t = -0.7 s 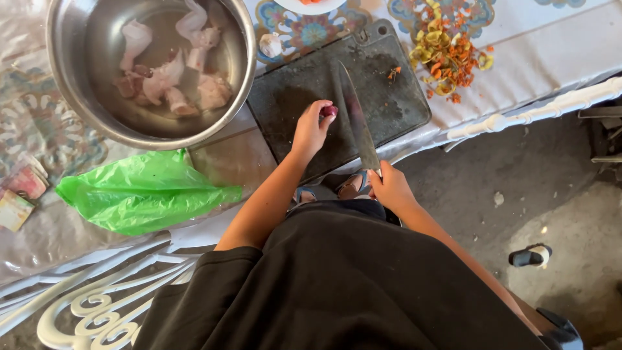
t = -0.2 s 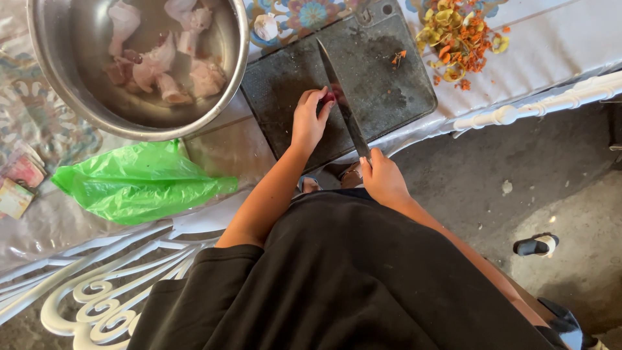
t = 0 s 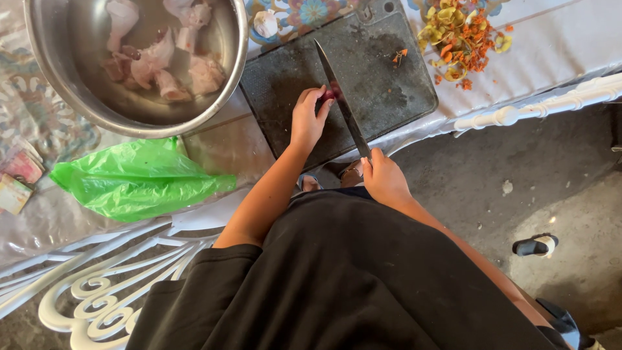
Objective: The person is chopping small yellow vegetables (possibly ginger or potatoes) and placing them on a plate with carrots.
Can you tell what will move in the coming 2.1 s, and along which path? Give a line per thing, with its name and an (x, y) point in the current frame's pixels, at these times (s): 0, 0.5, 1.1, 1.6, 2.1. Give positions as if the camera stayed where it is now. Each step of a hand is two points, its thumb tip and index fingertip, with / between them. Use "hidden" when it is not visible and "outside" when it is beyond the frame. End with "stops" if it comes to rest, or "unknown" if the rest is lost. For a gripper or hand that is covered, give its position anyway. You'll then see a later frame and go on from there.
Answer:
large kitchen knife: (343, 105) (342, 106) (329, 86) (326, 91) (349, 114)
small red onion: (328, 95) (326, 94) (325, 94) (322, 95) (321, 107)
left hand: (331, 100)/(323, 91) (328, 100)/(322, 90) (327, 99)/(321, 89) (325, 99)/(319, 87) (326, 114)/(320, 95)
right hand: (363, 159)/(373, 162) (363, 160)/(372, 164) (351, 139)/(360, 143) (350, 142)/(359, 143) (373, 159)/(381, 160)

